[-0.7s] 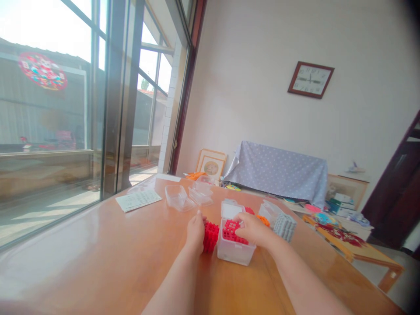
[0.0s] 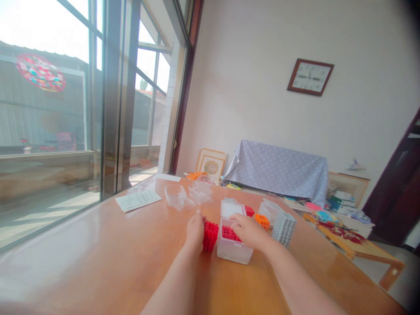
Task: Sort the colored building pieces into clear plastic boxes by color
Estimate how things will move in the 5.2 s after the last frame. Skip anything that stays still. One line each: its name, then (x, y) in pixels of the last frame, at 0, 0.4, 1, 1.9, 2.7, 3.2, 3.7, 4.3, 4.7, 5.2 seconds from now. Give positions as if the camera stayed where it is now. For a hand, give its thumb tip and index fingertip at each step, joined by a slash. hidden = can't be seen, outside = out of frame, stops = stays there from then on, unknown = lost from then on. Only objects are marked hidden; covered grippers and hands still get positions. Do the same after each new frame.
red building piece: (211, 226) (211, 226) (236, 225) (237, 233) hidden hidden hidden hidden hidden hidden
red building piece: hidden hidden (211, 228) (211, 228) (227, 220) (230, 231) (228, 231) hidden hidden hidden
red building piece: hidden hidden hidden hidden (211, 230) (211, 230) (211, 230) (211, 230) (212, 228) (229, 228)
right hand: (235, 226)/(229, 221) (215, 232)/(212, 218) (241, 232)/(234, 217) (241, 227)/(237, 224) (231, 227)/(228, 211) (237, 232)/(230, 224) (231, 227)/(227, 221) (216, 236)/(212, 226) (216, 235)/(212, 221) (236, 233)/(234, 220)

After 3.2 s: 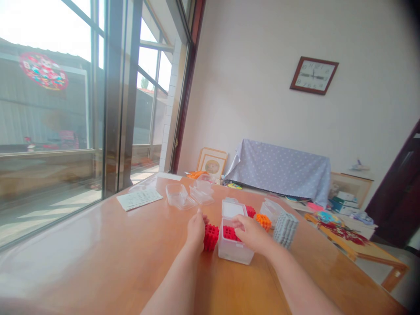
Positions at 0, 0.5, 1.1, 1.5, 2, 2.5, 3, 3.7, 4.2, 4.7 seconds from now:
red building piece: (212, 229) (212, 229) (212, 229) (213, 227) (231, 227) (231, 231) hidden hidden hidden hidden
left hand: (201, 210)/(207, 218) (201, 210)/(207, 218) (201, 209)/(207, 218) (201, 210)/(207, 218) (200, 211)/(206, 218) (202, 209)/(207, 218) (205, 208)/(207, 216) (205, 210)/(207, 218) (217, 212)/(212, 212) (211, 241)/(215, 225)
right hand: (238, 232)/(232, 224) (232, 227)/(228, 221) (217, 235)/(214, 225) (217, 235)/(213, 220) (237, 233)/(235, 219) (239, 230)/(233, 224) (260, 226)/(254, 222) (268, 230)/(262, 225) (269, 229)/(260, 232) (267, 228)/(258, 230)

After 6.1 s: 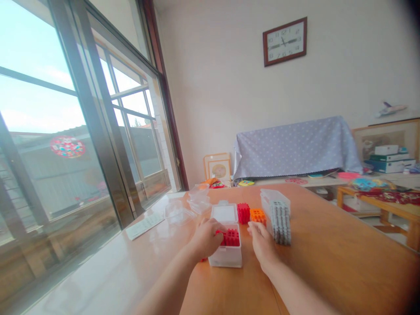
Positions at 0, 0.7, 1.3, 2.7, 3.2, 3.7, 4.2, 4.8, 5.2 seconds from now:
red building piece: hidden (197, 240) (227, 231) hidden hidden hidden hidden hidden hidden
red building piece: hidden hidden hidden (199, 242) (194, 237) (216, 232) (218, 235) hidden hidden
red building piece: hidden hidden hidden hidden hidden hidden hidden (199, 243) (200, 226)
left hand: (219, 236)/(226, 236) (193, 250)/(198, 236) (227, 237)/(229, 227) (195, 253)/(201, 238) (193, 244)/(195, 233) (215, 239)/(215, 229) (206, 232)/(214, 229) (195, 254)/(199, 239) (201, 231)/(200, 226)

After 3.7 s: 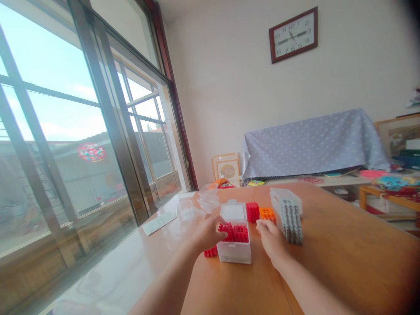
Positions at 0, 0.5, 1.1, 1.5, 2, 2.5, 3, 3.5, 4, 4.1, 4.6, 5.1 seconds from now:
red building piece: hidden hidden (209, 239) (209, 223) (236, 229) (240, 230) hidden hidden hidden hidden hidden hidden
red building piece: hidden hidden hidden (210, 241) (210, 241) (210, 241) (210, 241) (209, 240) (211, 222) (218, 222) (224, 228) (224, 229)
left hand: (224, 235)/(224, 226) (215, 228)/(223, 225) (206, 249)/(209, 235) (210, 227)/(209, 222) (239, 234)/(239, 229) (236, 230)/(241, 234) (209, 230)/(213, 225) (207, 251)/(209, 236) (211, 227)/(211, 222) (217, 228)/(216, 221) (222, 234)/(225, 228) (224, 231)/(227, 227)

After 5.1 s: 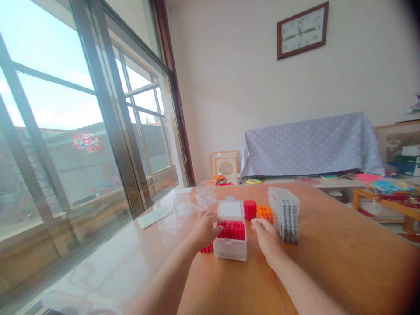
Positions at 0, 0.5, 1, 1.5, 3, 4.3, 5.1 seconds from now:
red building piece: (205, 239) (205, 239) (203, 238) (204, 241) (233, 228) (235, 238) (239, 249)
left hand: (221, 228)/(224, 224) (204, 239)/(203, 230) (202, 246)/(202, 234) (204, 253)/(204, 243) (229, 233)/(231, 231) (227, 238)/(228, 243) (228, 245)/(234, 249)
right hand: (255, 222)/(252, 222) (255, 222)/(252, 223) (255, 223)/(252, 224) (254, 223)/(252, 224) (248, 224)/(242, 224) (244, 235)/(240, 244) (245, 232)/(243, 239)

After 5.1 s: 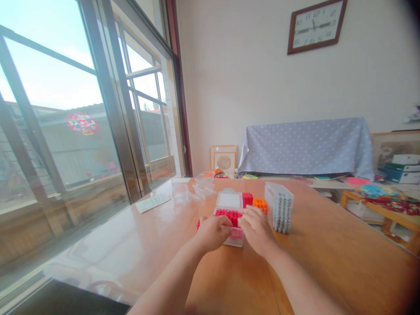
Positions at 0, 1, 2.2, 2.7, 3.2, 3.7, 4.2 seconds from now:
left hand: (225, 230)/(231, 234) (233, 228)/(231, 232) (200, 229)/(200, 216) (200, 231)/(203, 221) (206, 232)/(207, 221) (204, 229)/(206, 225) (206, 229)/(206, 220)
right hand: (242, 220)/(239, 226) (241, 220)/(238, 226) (244, 216)/(240, 217) stops

